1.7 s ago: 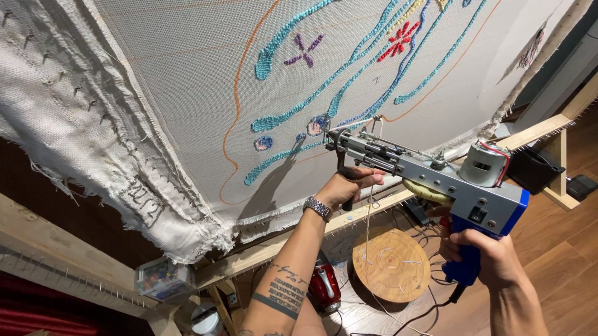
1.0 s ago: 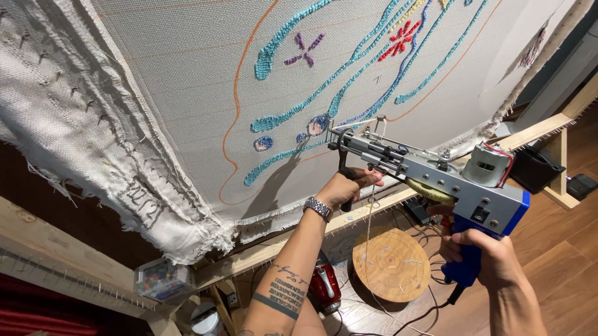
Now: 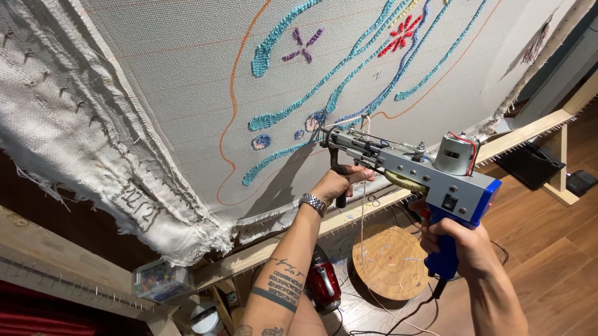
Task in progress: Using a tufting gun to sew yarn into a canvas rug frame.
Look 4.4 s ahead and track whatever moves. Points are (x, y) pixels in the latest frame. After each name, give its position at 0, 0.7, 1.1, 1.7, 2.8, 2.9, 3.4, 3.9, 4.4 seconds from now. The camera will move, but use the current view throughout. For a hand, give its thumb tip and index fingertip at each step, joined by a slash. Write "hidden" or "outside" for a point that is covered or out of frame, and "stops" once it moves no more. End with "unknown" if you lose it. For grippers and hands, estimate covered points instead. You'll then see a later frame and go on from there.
blue and silver tufting gun: (430, 177) (387, 182) (414, 185) (430, 190) (382, 173) (382, 173) (378, 172) (389, 171) (448, 187)
left hand: (370, 172)/(373, 174) (345, 163)/(338, 165) (361, 170)/(343, 175) (371, 174)/(360, 183) (342, 158)/(338, 157) (340, 158)/(337, 157) (339, 151)/(337, 150) (345, 152)/(338, 148) (379, 174)/(375, 184)
right hand: (432, 228)/(415, 212) (388, 224)/(392, 224) (417, 237)/(413, 222) (432, 238)/(421, 220) (381, 215)/(384, 225) (382, 214)/(383, 218) (377, 208)/(380, 205) (387, 213)/(391, 215) (455, 245)/(435, 218)

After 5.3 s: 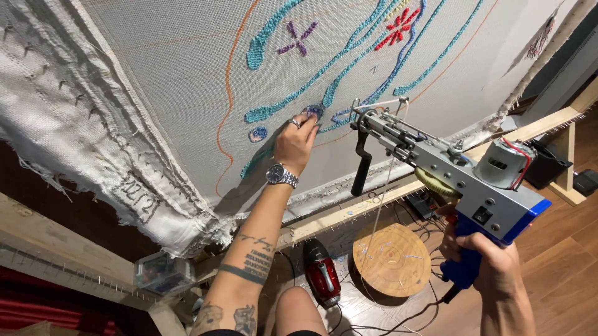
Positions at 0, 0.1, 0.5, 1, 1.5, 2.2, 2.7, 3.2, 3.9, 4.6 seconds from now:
blue and silver tufting gun: (460, 183) (459, 186) (454, 188) (452, 192) (447, 191) (449, 194) (449, 194) (447, 191) (430, 185) (424, 181)
left hand: (316, 128)/(315, 116) (312, 125)/(316, 118) (306, 125)/(307, 121) (315, 124)/(314, 121) (315, 136)/(318, 133) (309, 115)/(304, 97) (305, 106)/(305, 100) (350, 163)/(355, 154) (371, 170)/(376, 175) (371, 171)/(374, 174)
right hand: (459, 240)/(445, 216) (460, 243)/(446, 220) (456, 245)/(438, 224) (452, 250)/(432, 225) (450, 248)/(432, 228) (450, 251)/(434, 228) (454, 254)/(434, 228) (451, 246)/(427, 223) (435, 239)/(417, 220) (430, 238)/(413, 216)

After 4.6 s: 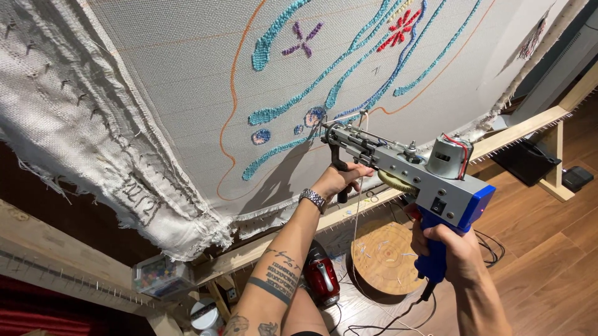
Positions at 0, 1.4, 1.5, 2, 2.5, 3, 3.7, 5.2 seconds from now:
blue and silver tufting gun: (421, 178) (378, 172) (377, 171) (377, 160) (382, 157) (376, 160) (378, 164) (470, 183)
left hand: (369, 169)/(371, 173) (338, 148)/(335, 153) (337, 146)/(334, 150) (335, 142)/(329, 142) (337, 135)/(335, 138) (334, 135)/(329, 136) (339, 135)/(335, 137) (398, 172)/(385, 182)
right hand: (428, 233)/(411, 213) (379, 209)/(386, 213) (378, 206)/(383, 211) (365, 199)/(358, 185) (368, 197)/(361, 184) (365, 197)/(357, 187) (375, 196)/(369, 191) (472, 241)/(462, 226)

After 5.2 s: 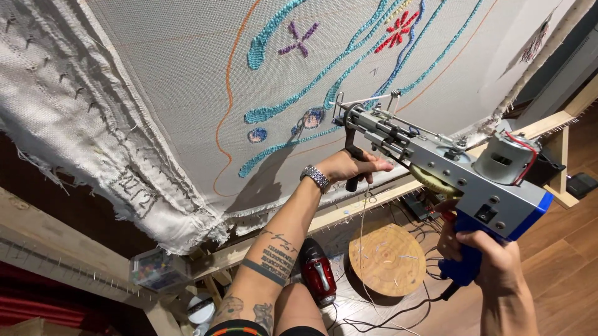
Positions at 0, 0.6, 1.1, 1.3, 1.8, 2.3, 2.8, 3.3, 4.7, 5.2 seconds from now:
blue and silver tufting gun: (460, 179) (444, 181) (434, 177) (430, 175) (415, 165) (362, 163) (362, 160) (367, 157) (369, 155) (409, 160)
left hand: (390, 168)/(378, 178) (372, 173)/(375, 179) (366, 180)/(368, 184) (364, 174)/(368, 181) (361, 166)/(362, 172) (331, 146)/(328, 146) (310, 146)/(310, 137) (327, 139)/(323, 138) (332, 128)/(331, 129) (350, 146)/(356, 137)
right hand: (460, 236)/(451, 222) (446, 233)/(429, 218) (437, 231)/(421, 217) (432, 227)/(412, 206) (416, 214)/(399, 199) (354, 205)/(354, 211) (344, 195)/(341, 187) (354, 195)/(349, 184) (376, 195)/(377, 177) (414, 205)/(416, 191)

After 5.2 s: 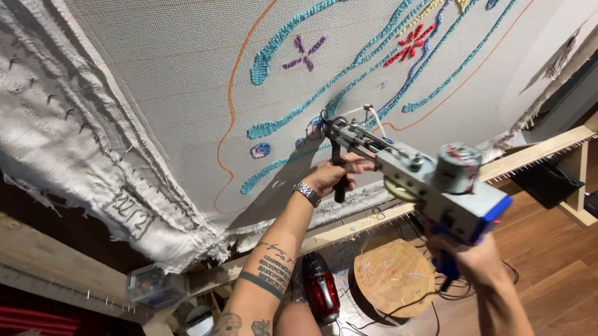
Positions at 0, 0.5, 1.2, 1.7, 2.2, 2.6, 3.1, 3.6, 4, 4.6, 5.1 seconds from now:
blue and silver tufting gun: (426, 189) (495, 220) (516, 234) (514, 242) (503, 245) (501, 250) (498, 249) (494, 248) (500, 251) (492, 243) (488, 245)
left hand: (361, 171)/(367, 159) (400, 200)/(410, 203) (330, 150)/(326, 141) (322, 148)/(321, 144) (333, 150)/(328, 145) (323, 151)/(323, 150) (340, 185)/(337, 180) (340, 157)/(327, 150) (328, 160)/(329, 157) (378, 215)/(376, 193) (383, 214)/(390, 209)
right hand: (430, 241)/(433, 224) (507, 281)/(483, 245) (517, 297)/(495, 261) (515, 305)/(500, 268) (505, 308)/(486, 273) (504, 312)/(480, 272) (499, 310)/(477, 270) (499, 310)/(479, 274) (502, 314)/(479, 276) (505, 313)/(479, 276) (483, 295)/(465, 275)

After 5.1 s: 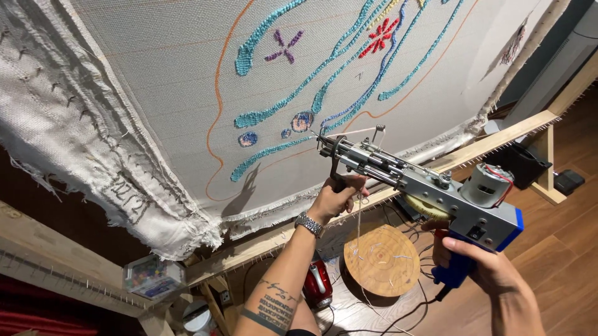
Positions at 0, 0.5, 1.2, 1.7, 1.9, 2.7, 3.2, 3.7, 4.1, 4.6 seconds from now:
blue and silver tufting gun: (449, 201) (453, 199) (452, 193) (450, 190) (449, 188) (438, 186) (427, 178) (412, 168) (366, 172) (369, 164)
left hand: (360, 183)/(366, 180) (368, 181)/(369, 183) (367, 184)/(371, 182) (357, 186)/(367, 183) (362, 180)/(369, 183) (361, 178)/(356, 183) (358, 170)/(358, 175) (349, 157)/(349, 163) (330, 146)/(328, 153) (326, 138)/(327, 145)
right hand: (445, 242)/(432, 229) (454, 245)/(444, 229) (454, 243)/(441, 224) (454, 241)/(436, 223) (451, 238)/(424, 214) (440, 235)/(425, 222) (429, 227)/(424, 221) (408, 215)/(399, 210) (365, 215)/(371, 216) (365, 199)/(369, 205)

